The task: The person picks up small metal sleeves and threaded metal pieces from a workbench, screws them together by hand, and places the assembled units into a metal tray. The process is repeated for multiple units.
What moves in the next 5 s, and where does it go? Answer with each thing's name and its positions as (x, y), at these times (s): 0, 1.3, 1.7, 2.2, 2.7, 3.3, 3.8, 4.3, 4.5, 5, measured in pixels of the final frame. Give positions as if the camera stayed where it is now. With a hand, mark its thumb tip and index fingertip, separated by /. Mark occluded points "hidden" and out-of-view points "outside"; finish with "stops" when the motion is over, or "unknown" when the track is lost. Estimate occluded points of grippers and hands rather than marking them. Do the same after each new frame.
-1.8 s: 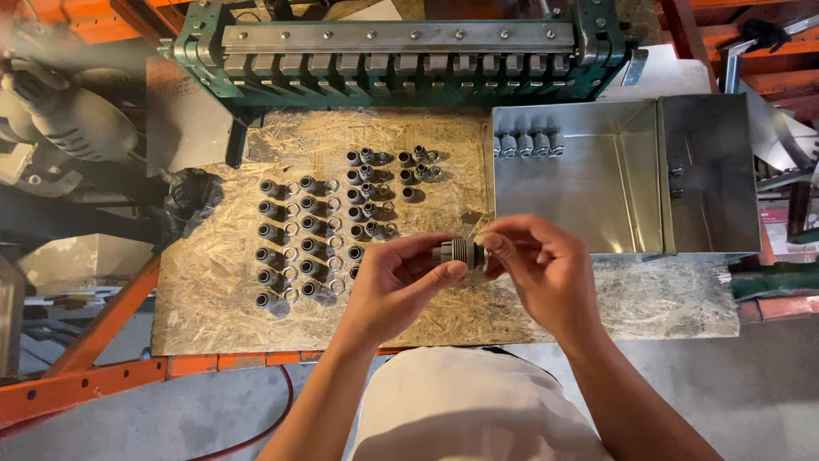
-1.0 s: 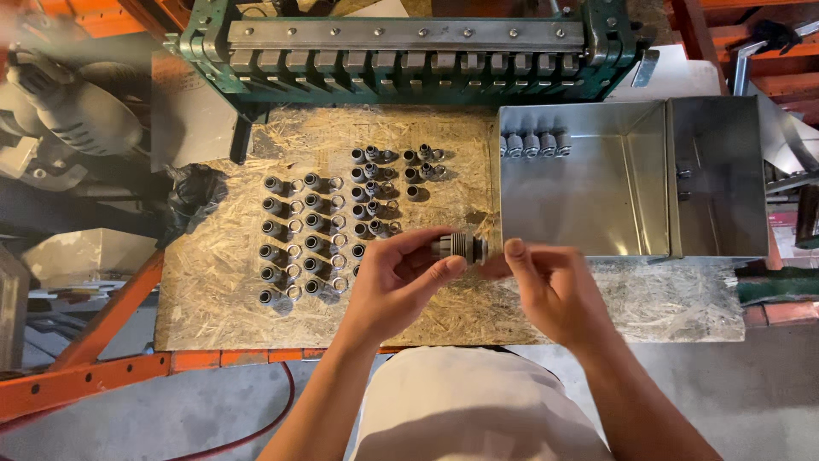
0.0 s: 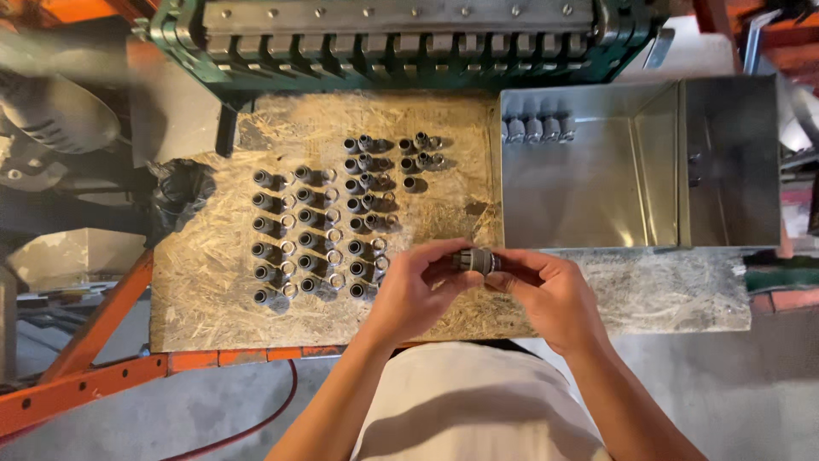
threaded gray metal fitting: (476, 260) (476, 248) (489, 224) (467, 238) (465, 264) (476, 265) (489, 261) (494, 269) (512, 265) (529, 268)
thin silver lock ring: (491, 262) (485, 252) (496, 229) (477, 238) (477, 258) (487, 257) (495, 254) (498, 261) (515, 261) (529, 266)
gray metal sleeve cap: (409, 183) (411, 186) (468, 228) (449, 238) (449, 257) (458, 258) (471, 257) (477, 273) (494, 267) (510, 271)
left hand: (475, 276)/(470, 246) (425, 194)/(411, 192) (465, 241)/(469, 219) (451, 251)/(450, 218) (451, 273)/(452, 233) (452, 264)/(449, 227) (461, 269)/(464, 221) (473, 275)/(481, 246) (479, 282)/(489, 250) (500, 286)/(508, 251)
right hand: (489, 274)/(488, 253) (480, 270)/(482, 255) (489, 253)/(493, 228) (474, 252)/(466, 225) (475, 264)/(469, 230) (483, 267)/(482, 227) (488, 265)/(491, 223) (494, 271)/(490, 232) (502, 273)/(499, 239) (513, 282)/(505, 253)

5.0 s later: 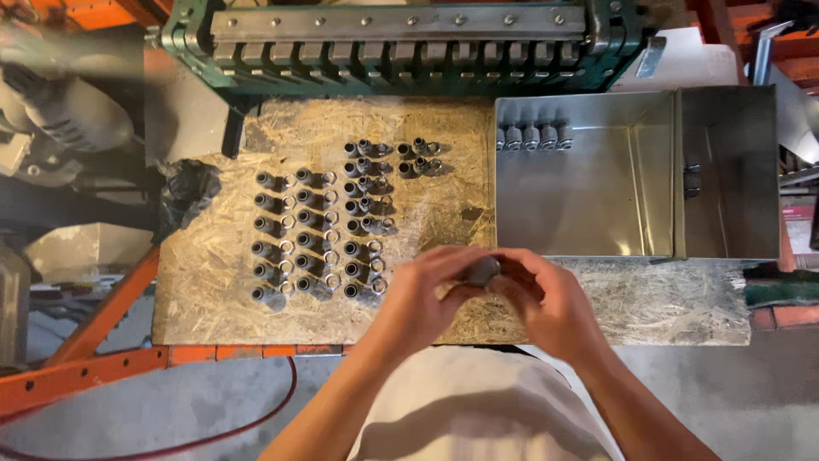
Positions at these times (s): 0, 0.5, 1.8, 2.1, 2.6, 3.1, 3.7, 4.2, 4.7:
threaded gray metal fitting: (491, 268) (484, 269) (585, 138) stops
thin silver lock ring: (496, 266) (491, 270) hidden (580, 138) stops
gray metal sleeve cap: (479, 271) (474, 270) (585, 131) stops
threaded gray metal fitting: (420, 165) (420, 165) (420, 165) (420, 165) (420, 165) (391, 184) (360, 199) (337, 226) (301, 250)
thin silver lock ring: (435, 165) (435, 165) (435, 165) (435, 165) (435, 165) (438, 166) (417, 185) (371, 233) (353, 249)
left hand: (480, 289)/(488, 255) (484, 285)/(482, 260) (436, 310)/(438, 307) (428, 294)/(432, 295) (428, 175)/(413, 163) (397, 194)/(387, 172) (362, 208)/(367, 191) (340, 233)/(355, 211) (316, 265)/(324, 230)
right hand: (494, 286)/(487, 257) (502, 289)/(492, 263) (578, 135)/(588, 146) (581, 139)/(592, 149) (466, 237)/(468, 227) (435, 176)/(443, 159) (405, 198)/(413, 183) (369, 254)/(375, 219) (355, 255)/(360, 234)

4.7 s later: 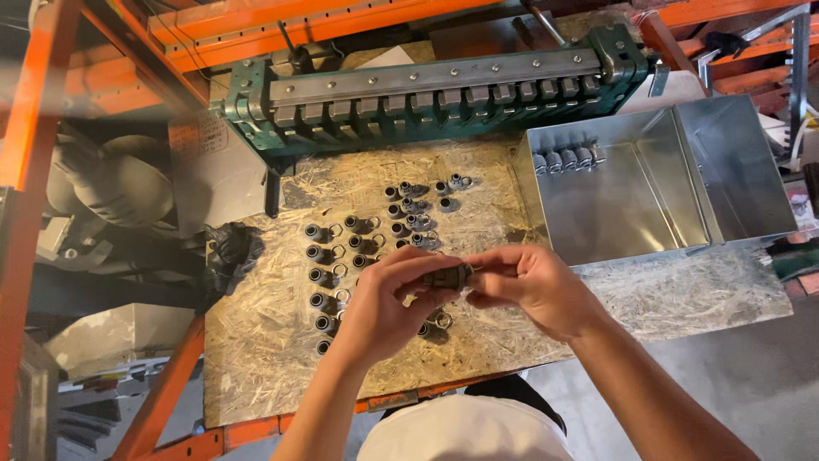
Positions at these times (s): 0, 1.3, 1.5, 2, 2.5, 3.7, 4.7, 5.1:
threaded gray metal fitting: (445, 278) (450, 285) (450, 288) (448, 288) (448, 286) (447, 278) (505, 298) (530, 272)
thin silver lock ring: (466, 277) (476, 286) (475, 289) (473, 287) (471, 286) (468, 277) (529, 271) (544, 270)
left hand: (455, 292)/(455, 257) (457, 291)/(457, 269) (454, 293)/(456, 270) (453, 302)/(452, 268) (460, 309)/(456, 270) (449, 297)/(445, 260) (499, 299)/(513, 281) (537, 279)/(536, 253)
right hand: (474, 281)/(466, 262) (472, 306)/(474, 269) (471, 309)/(471, 273) (472, 306)/(473, 269) (472, 271)/(475, 304) (495, 266)/(466, 272) (513, 298)/(506, 291) (540, 275)/(530, 271)

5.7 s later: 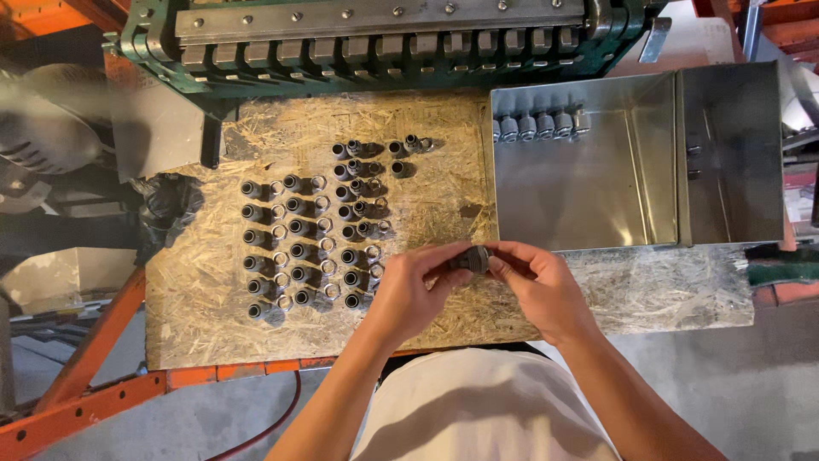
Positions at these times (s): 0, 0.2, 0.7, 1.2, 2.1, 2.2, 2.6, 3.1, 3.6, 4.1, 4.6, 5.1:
threaded gray metal fitting: (472, 260) (474, 260) (502, 279) (509, 237) (480, 250) (479, 249) (481, 254) (485, 257) (491, 273) (510, 263) (537, 226) (589, 125)
thin silver lock ring: (486, 260) (488, 260) (512, 282) (522, 239) (488, 248) (486, 247) (489, 253) (494, 256) (504, 259) (513, 261) hidden hidden
gray metal sleeve cap: (398, 168) (398, 168) (396, 172) (452, 218) (464, 255) (463, 254) (467, 257) (469, 261) (478, 275) (498, 262) (528, 225) (588, 117)
left hand: (468, 268)/(467, 240) (472, 270)/(474, 244) (402, 176)/(389, 180) (452, 223)/(456, 202) (465, 268)/(472, 236) (465, 268)/(474, 235) (460, 272)/(462, 216) (462, 267)/(473, 238) (478, 284)/(491, 262) (501, 276)/(502, 246) (503, 251)/(518, 201) (468, 315)/(465, 299)
right hand: (487, 257)/(482, 246) (489, 257)/(481, 247) (512, 276)/(503, 264) (512, 255)/(520, 225) (481, 263)/(481, 232) (477, 262)/(481, 233) (482, 270)/(486, 234) (482, 275)/(487, 239) (494, 265)/(483, 257) (506, 271)/(502, 246) (537, 225)/(533, 210) (589, 124)/(599, 127)

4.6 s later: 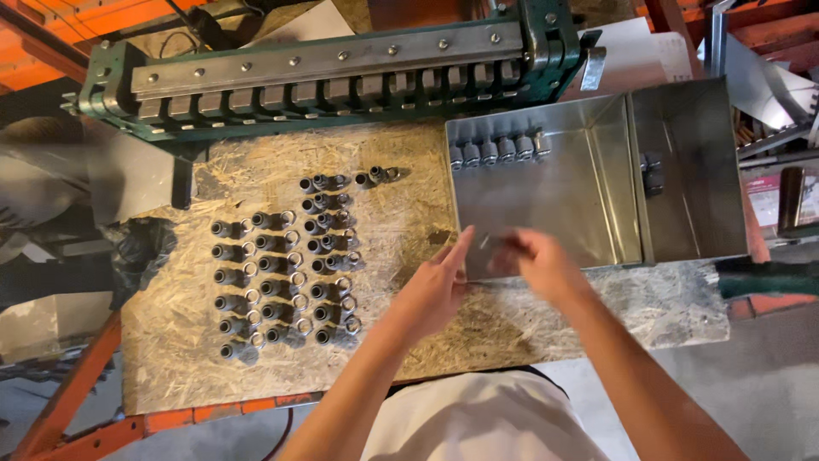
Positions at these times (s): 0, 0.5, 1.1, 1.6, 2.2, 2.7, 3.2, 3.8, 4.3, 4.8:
threaded gray metal fitting: (502, 254) (558, 144) (547, 138) stops
gray metal sleeve cap: (493, 254) (557, 135) (545, 131) stops
threaded gray metal fitting: (376, 173) (376, 173) (376, 173) (364, 168) (316, 185) (331, 199) (338, 207) (330, 223) (326, 219) (316, 215)
thin silver lock ring: (392, 173) (392, 173) (392, 173) (392, 171) (383, 173) (356, 202) (352, 206) (345, 223) (343, 220) (346, 215)
left hand: (464, 284)/(475, 233) (441, 346)/(438, 329) (367, 220)/(366, 221) (373, 178)/(377, 160) (334, 197)/(327, 178) (346, 202)/(348, 190) (346, 205)/(352, 195) (339, 210)/(351, 222) (338, 222)/(345, 214) (337, 233)/(333, 204)
right hand: (503, 253)/(498, 237) (559, 143)/(570, 144) (525, 179)/(532, 172) (400, 182)/(401, 158) (388, 186)/(389, 180) (365, 218)/(361, 189) (363, 218)/(351, 195) (359, 231)/(342, 217) (352, 237)/(349, 219) (344, 206)/(348, 213)

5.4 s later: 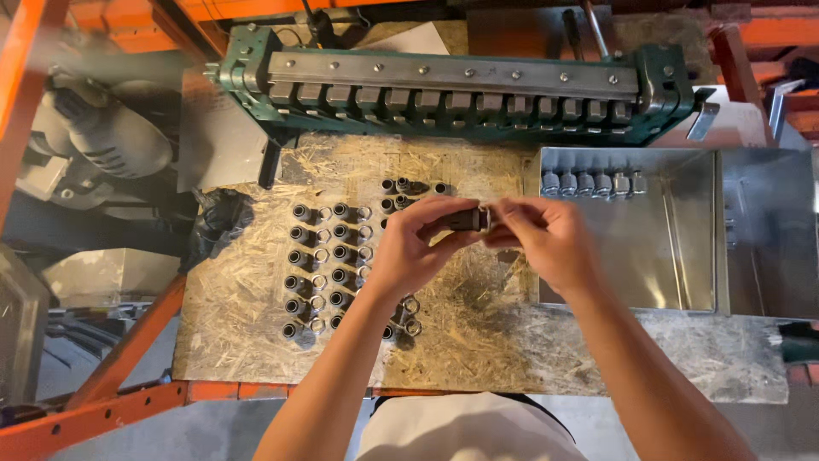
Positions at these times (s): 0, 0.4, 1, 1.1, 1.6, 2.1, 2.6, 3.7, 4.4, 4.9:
threaded gray metal fitting: (466, 220) (479, 220) (488, 252) (493, 269) (496, 281) (520, 283) (506, 262) (514, 265) (528, 278) (531, 297)
thin silver lock ring: (486, 219) (498, 219) (506, 253) (505, 270) (506, 288) (530, 289) (517, 266) (523, 266) (536, 279) (534, 296)
gray metal sleeve cap: (440, 188) (440, 188) (440, 188) (440, 188) (440, 188) (438, 191) (490, 254) (501, 264) (524, 279) (523, 297)
left hand: (478, 238)/(475, 205) (485, 237)/(485, 201) (497, 262)/(504, 233) (495, 276)/(506, 253) (497, 291)/(511, 259) (437, 204)/(450, 195) (491, 268)/(491, 244) (492, 266)/(495, 243) (509, 287)/(515, 253) (523, 305)/(530, 278)
right hand: (503, 206)/(499, 225) (532, 209)/(518, 197) (503, 256)/(500, 255) (502, 266)/(495, 267) (508, 291)/(501, 284) (534, 294)/(528, 279) (513, 273)/(515, 247) (515, 280)/(520, 249) (532, 297)/(538, 259) (529, 314)/(527, 284)

